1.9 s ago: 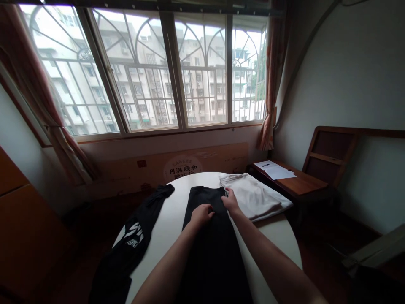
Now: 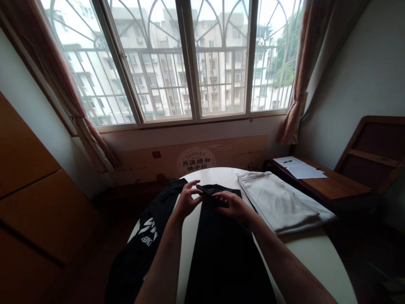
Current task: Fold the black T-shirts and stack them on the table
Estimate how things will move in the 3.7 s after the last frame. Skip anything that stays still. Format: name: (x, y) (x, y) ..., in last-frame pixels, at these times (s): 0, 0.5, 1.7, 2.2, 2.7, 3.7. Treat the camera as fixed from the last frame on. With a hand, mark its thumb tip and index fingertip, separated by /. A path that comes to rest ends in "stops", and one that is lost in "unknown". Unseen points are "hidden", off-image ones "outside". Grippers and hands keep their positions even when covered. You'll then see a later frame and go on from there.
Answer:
plain black garment: (224, 247) (225, 247) (220, 243) (220, 234) (220, 227) (224, 230)
left hand: (205, 196)/(205, 196) (202, 188)/(203, 190) (208, 194)/(209, 198) (213, 185)/(218, 187) unknown
right hand: (218, 208)/(214, 197) (215, 200)/(210, 192) (207, 200)/(204, 199) (205, 204)/(199, 204) (219, 192)/(216, 193) (226, 197)/(226, 187)

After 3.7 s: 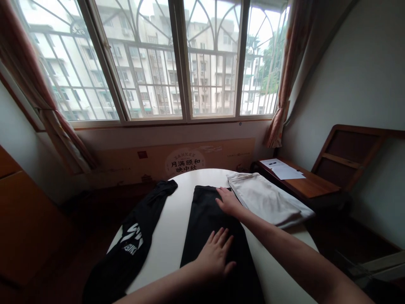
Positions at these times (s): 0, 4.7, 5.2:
plain black garment: (215, 233) (224, 287) outside
right hand: (217, 199)/(216, 189) outside unknown

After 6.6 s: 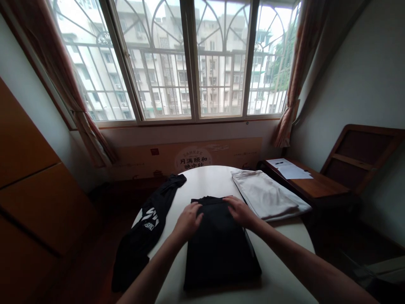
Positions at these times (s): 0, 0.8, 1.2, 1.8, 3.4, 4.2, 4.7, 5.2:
plain black garment: (220, 240) (218, 234) (218, 234) (218, 234) (226, 253) (261, 158) (264, 188) (266, 189)
left hand: (201, 215)/(201, 208) (223, 276)/(225, 248) (225, 279)/(226, 247) (222, 293)/(230, 257) (190, 258)/(195, 254) (240, 140)/(243, 142) (252, 212)/(258, 208) (259, 221)/(264, 223)
right hand: (229, 208)/(222, 200) (214, 222)/(212, 210) (209, 222)/(205, 210) (211, 201)/(208, 195) (270, 253)/(263, 249) (285, 134)/(282, 131) (296, 201)/(286, 199) (299, 201)/(289, 199)

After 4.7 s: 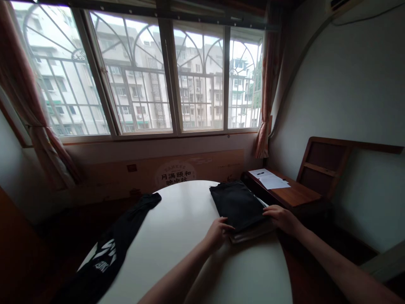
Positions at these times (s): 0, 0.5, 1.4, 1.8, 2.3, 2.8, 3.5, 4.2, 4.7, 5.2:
plain black garment: (239, 205) (240, 207) (233, 214) stops
left hand: (228, 234)/(235, 228) (233, 245)/(238, 247) (180, 244)/(179, 256) (172, 257)/(179, 253) (171, 258)/(175, 252) (165, 262)/(170, 257) (171, 250)/(175, 252) stops
right hand: (271, 216)/(262, 215) (274, 216)/(266, 214) (192, 235)/(192, 229) (191, 244)/(186, 237) (196, 243)/(190, 235) (197, 244)/(194, 242) (195, 243)/(192, 238) stops

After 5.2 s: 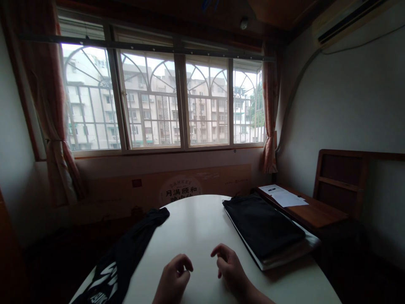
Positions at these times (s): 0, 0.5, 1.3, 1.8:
left hand: (185, 277)/(190, 274) (185, 278)/(192, 276) (154, 266)/(155, 260) (143, 264)/(152, 253)
right hand: (219, 264)/(212, 258) (221, 261)/(215, 257) (221, 266)/(217, 264) (220, 267)/(217, 267)

